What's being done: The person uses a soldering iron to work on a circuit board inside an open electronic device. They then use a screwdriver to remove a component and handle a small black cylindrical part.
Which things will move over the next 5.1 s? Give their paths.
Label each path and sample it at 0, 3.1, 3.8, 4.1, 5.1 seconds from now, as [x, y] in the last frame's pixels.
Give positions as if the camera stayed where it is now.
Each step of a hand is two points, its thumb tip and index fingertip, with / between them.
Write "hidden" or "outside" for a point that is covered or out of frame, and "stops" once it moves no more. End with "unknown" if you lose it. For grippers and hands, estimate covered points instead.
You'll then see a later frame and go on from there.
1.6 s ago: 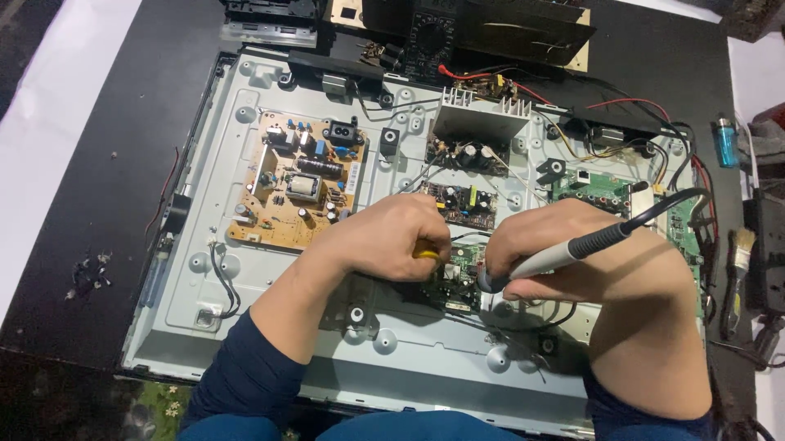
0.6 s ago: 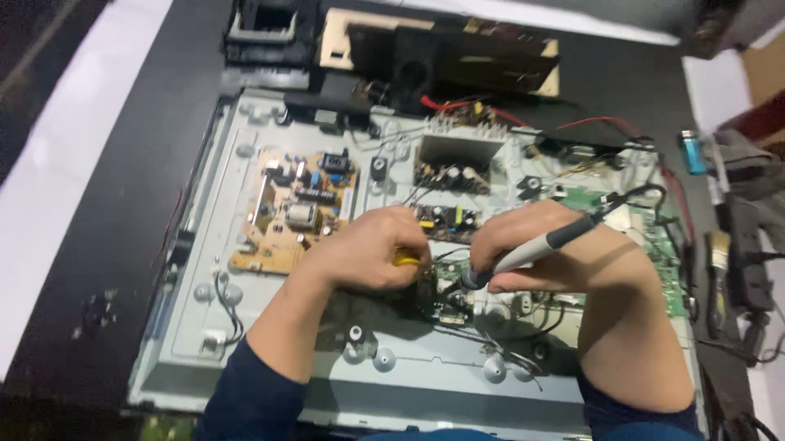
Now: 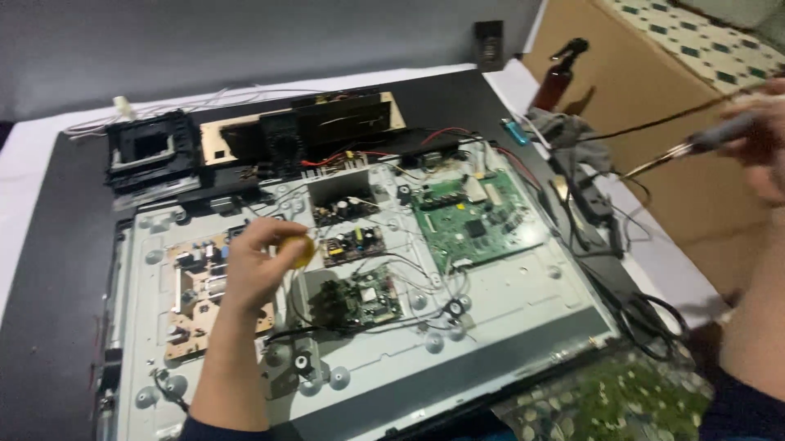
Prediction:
small yellow solder spool: [302, 252] [111, 334] [109, 343] stops
left hand: [301, 245]/[306, 232] [105, 345]/[88, 327] [286, 352]/[291, 327] outside outside

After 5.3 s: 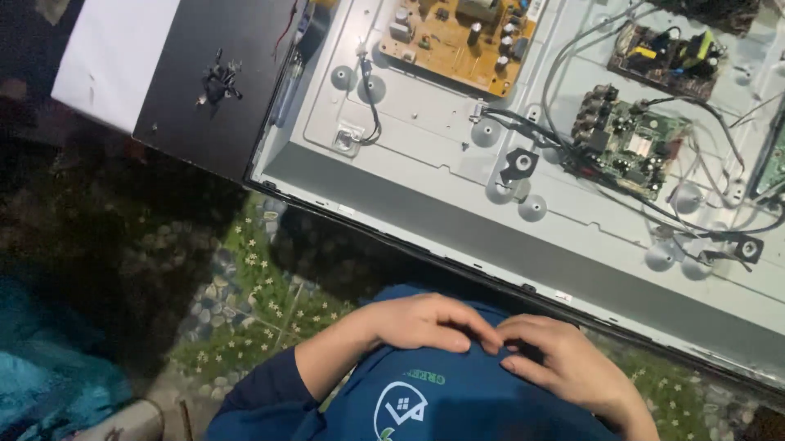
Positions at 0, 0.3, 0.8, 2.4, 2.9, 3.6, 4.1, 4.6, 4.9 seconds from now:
roll of black electrical tape: [312, 34] [312, 34] [312, 34] [312, 34] [312, 34] [312, 34] [312, 34] [313, 35] outside
left hand: [468, 343]/[499, 340] [470, 339]/[492, 325] [422, 304]/[434, 297] [276, 55]/[271, 31] [293, 64]/[293, 31] [304, 65]/[295, 34] [312, 67]/[301, 43] [306, 64]/[302, 50] [235, 1]/[229, 2]
right hand: [500, 360]/[490, 346] [502, 360]/[493, 336] [464, 343]/[455, 320] unknown

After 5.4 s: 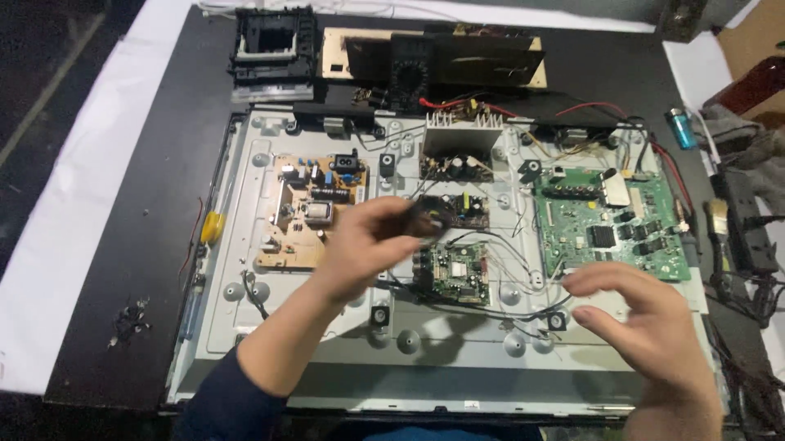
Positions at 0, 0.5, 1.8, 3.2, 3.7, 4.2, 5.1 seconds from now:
roll of black electrical tape: [428, 219] [509, 218] [300, 16] [496, 196] [500, 210] stops
left hand: [418, 244]/[430, 224] [498, 235]/[510, 203] [292, 2]/outside [505, 215]/[532, 183] [513, 221]/[545, 206] [511, 220]/[547, 210] [501, 231]/[541, 216]
right hand: [575, 309]/[574, 293] [507, 227]/[515, 203] [350, 355]/[342, 344] [521, 217]/[518, 201] [521, 225]/[523, 228] stops

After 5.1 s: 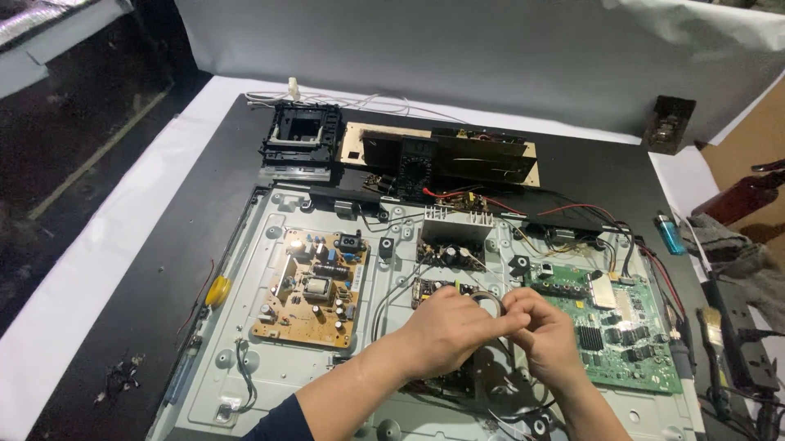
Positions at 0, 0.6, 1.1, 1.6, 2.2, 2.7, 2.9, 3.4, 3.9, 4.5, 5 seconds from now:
left hand: [486, 327]/[522, 319] [482, 331]/[522, 315] [478, 334]/[515, 325] [471, 325]/[507, 294] [471, 332]/[496, 277] [476, 333]/[505, 287] [478, 332]/[512, 301] [481, 338]/[500, 277] [477, 335]/[499, 278] [479, 320]/[483, 259] [475, 331]/[495, 275]
right hand: [508, 324]/[509, 327] [506, 322]/[511, 325] [505, 321]/[510, 333] [500, 315]/[499, 317] [496, 319]/[497, 319] [491, 317]/[499, 308] [491, 318]/[493, 319] [498, 314]/[507, 291] [498, 312]/[499, 318] [502, 311]/[505, 295] [488, 322]/[493, 311]

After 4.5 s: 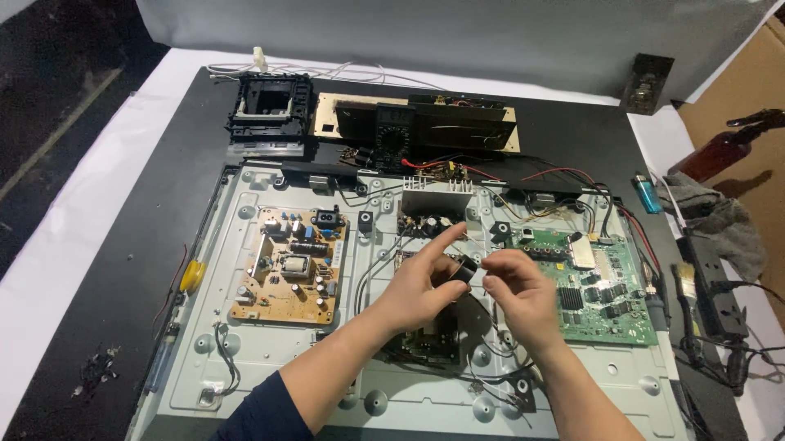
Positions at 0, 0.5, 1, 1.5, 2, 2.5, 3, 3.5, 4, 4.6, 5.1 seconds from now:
roll of black electrical tape: [461, 269] [459, 281] [463, 278] [472, 277] [471, 266] [468, 265] [463, 263] [450, 254] [464, 262] [462, 262] [466, 269]
left hand: [460, 286]/[462, 225] [456, 297]/[474, 241] [461, 287]/[475, 282] [458, 291]/[467, 284] [463, 291]/[473, 293] [464, 289]/[472, 289] [459, 285]/[470, 288] [456, 276]/[462, 273] [462, 285]/[467, 281] [464, 286]/[468, 292] [464, 289]/[471, 287]
right hand: [483, 276]/[486, 260] [470, 288]/[474, 277] [463, 295]/[474, 295] [469, 294]/[484, 267] [488, 285]/[494, 274] [479, 286]/[482, 282] [473, 284]/[476, 286] [467, 307]/[475, 307] [475, 289]/[480, 277] stops

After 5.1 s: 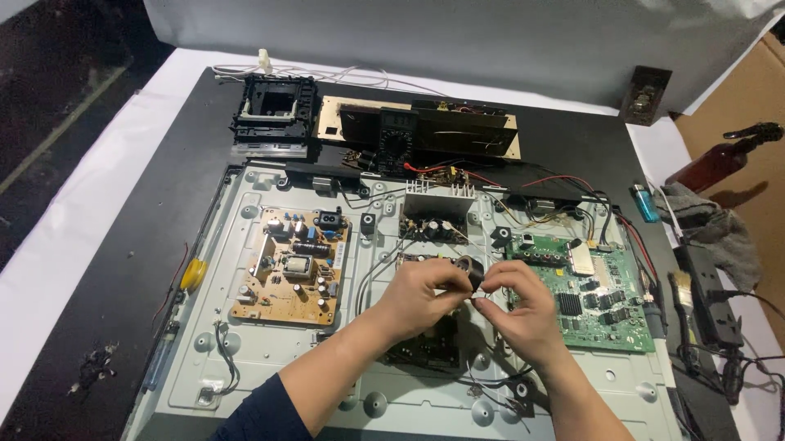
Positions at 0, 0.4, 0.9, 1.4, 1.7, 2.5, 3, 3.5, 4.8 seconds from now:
roll of black electrical tape: [467, 273] [465, 271] [468, 259] [466, 260] stops
left hand: [465, 293]/[472, 291] [465, 290]/[467, 264] [464, 280]/[479, 265] [470, 282]/[481, 255] [471, 280]/[483, 257] [461, 282]/[460, 226] [460, 279]/[467, 234] [461, 281]/[452, 218] [461, 281]/[446, 216]
right hand: [475, 294]/[483, 286] [478, 288]/[485, 280] [482, 285]/[485, 287] [474, 280]/[481, 286] [475, 275]/[484, 284] [470, 273]/[474, 272] [470, 270]/[479, 272] [472, 276]/[478, 280] [468, 275]/[473, 277]

